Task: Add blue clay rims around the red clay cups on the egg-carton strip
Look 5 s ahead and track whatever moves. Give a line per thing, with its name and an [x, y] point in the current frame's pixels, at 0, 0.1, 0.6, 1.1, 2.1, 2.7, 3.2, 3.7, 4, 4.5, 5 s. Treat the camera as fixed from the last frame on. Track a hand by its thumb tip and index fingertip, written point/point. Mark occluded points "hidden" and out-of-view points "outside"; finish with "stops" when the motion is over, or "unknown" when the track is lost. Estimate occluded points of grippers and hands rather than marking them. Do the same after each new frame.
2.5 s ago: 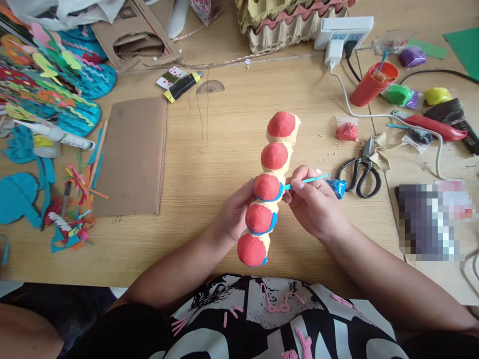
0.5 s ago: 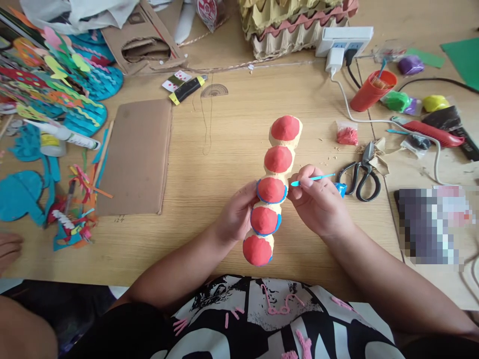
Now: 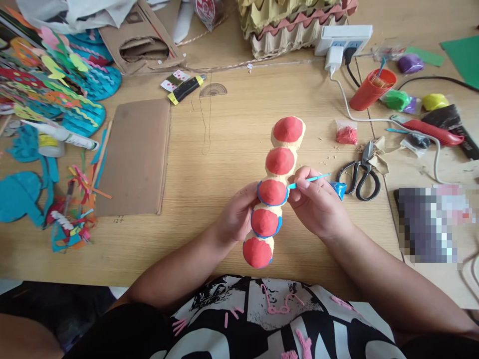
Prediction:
thin blue sculpting tool: [309, 181] [308, 181] [313, 172] hidden hidden hidden hidden hidden [304, 189] [305, 193] [306, 203]
left hand: [265, 180]/[262, 203] [265, 179]/[263, 203] [260, 176]/[262, 192] [260, 181]/[268, 192] [263, 184]/[272, 198] [263, 182]/[269, 197] [260, 179]/[268, 194] [264, 179]/[272, 189] [262, 177]/[274, 189] [256, 173]/[275, 186] [249, 171]/[272, 186]
right hand: [296, 178]/[299, 185] [296, 179]/[298, 186] [298, 165]/[292, 169] [290, 177]/[281, 188] [291, 179]/[284, 193] [288, 183]/[284, 194] [286, 181]/[284, 193] [287, 174]/[277, 184] [284, 183]/[278, 186] [283, 186]/[277, 188] [285, 199]/[292, 193]

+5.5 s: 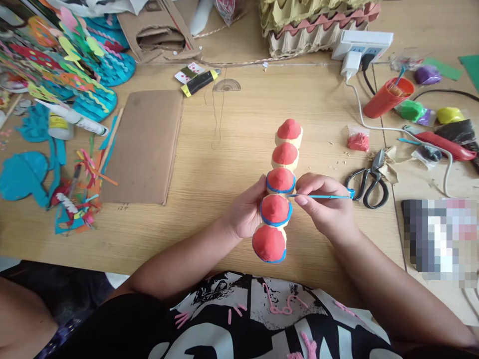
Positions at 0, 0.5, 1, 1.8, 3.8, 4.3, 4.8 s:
left hand: [265, 172]/[280, 190] [274, 172]/[285, 193] [272, 169]/[284, 189] [274, 174]/[285, 186] [272, 173]/[286, 182] [272, 175]/[293, 180] [273, 174]/[290, 188]

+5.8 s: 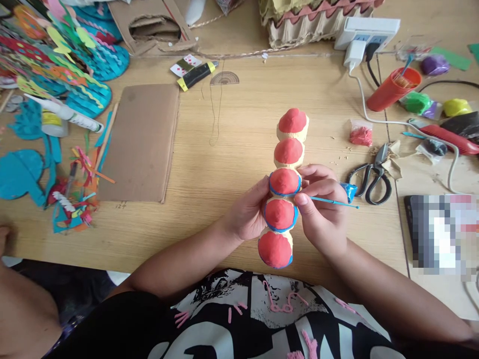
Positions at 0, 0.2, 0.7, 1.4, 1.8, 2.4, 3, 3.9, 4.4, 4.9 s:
egg-carton strip with red clay cups: [284, 184] [285, 185] [285, 185] [283, 185] [283, 185] [283, 182] [282, 186] [281, 192] stops
thin blue sculpting tool: [323, 200] [323, 201] [325, 202] [326, 199] [325, 199] [326, 199] [322, 203] [319, 213] [314, 211] [312, 206]
left hand: [274, 170]/[295, 183] [276, 172]/[298, 185] [278, 173]/[295, 183] [274, 172]/[294, 175] [273, 171]/[293, 175] [271, 169]/[284, 186] [272, 170]/[286, 187] [279, 174]/[272, 195] [280, 180]/[271, 197] [282, 179]/[275, 199]
right hand: [294, 197]/[300, 198] [295, 195]/[299, 199] [297, 195]/[306, 200] [296, 195]/[306, 198] [298, 194]/[306, 198] [297, 196]/[307, 198] [288, 203]/[298, 203] [285, 207]/[291, 208] [282, 212]/[289, 210] [285, 206]/[287, 204]

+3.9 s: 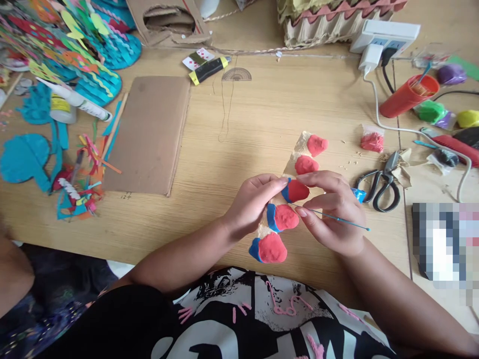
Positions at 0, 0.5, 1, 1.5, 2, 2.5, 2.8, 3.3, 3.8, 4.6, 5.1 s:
thin blue sculpting tool: [331, 217] [325, 214] [323, 209] [332, 210] [325, 209] [326, 208] [324, 207] [322, 204] [322, 205] [324, 197] [328, 197]
left hand: [291, 175]/[282, 196] [291, 181]/[280, 197] [293, 180]/[284, 200] [291, 183]/[288, 197] [291, 185]/[284, 202] [292, 185]/[284, 204] [292, 187]/[284, 205] [292, 187]/[281, 207] [293, 187]/[280, 208] [295, 190]/[285, 209] [297, 190]/[287, 210]

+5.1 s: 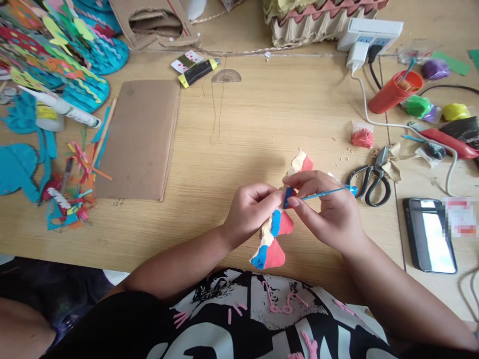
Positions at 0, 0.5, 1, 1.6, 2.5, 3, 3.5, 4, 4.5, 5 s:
egg-carton strip with red clay cups: [286, 201] [286, 201] [286, 202] [286, 202] [289, 184] [288, 175] [289, 176] [290, 177] [291, 182] [290, 185]
thin blue sculpting tool: [318, 194] [318, 193] [318, 193] [317, 194] [374, 182] [337, 183] [334, 195] [334, 200] [331, 206] [328, 209]
left hand: [288, 189]/[279, 209] [288, 190]/[282, 209] [288, 191]/[279, 210] [287, 192]/[279, 210] [278, 175]/[279, 188] [279, 170]/[285, 178] [276, 174]/[283, 179] [277, 174]/[282, 182] [279, 179]/[282, 185] [278, 185]/[282, 191]
right hand: [288, 199]/[295, 202] [289, 199]/[296, 202] [289, 198]/[297, 201] [289, 199]/[297, 201] [336, 179]/[343, 185] [311, 185]/[319, 180] [305, 195]/[307, 195] [301, 198]/[305, 198] [298, 199]/[304, 199] [297, 201]/[301, 202]

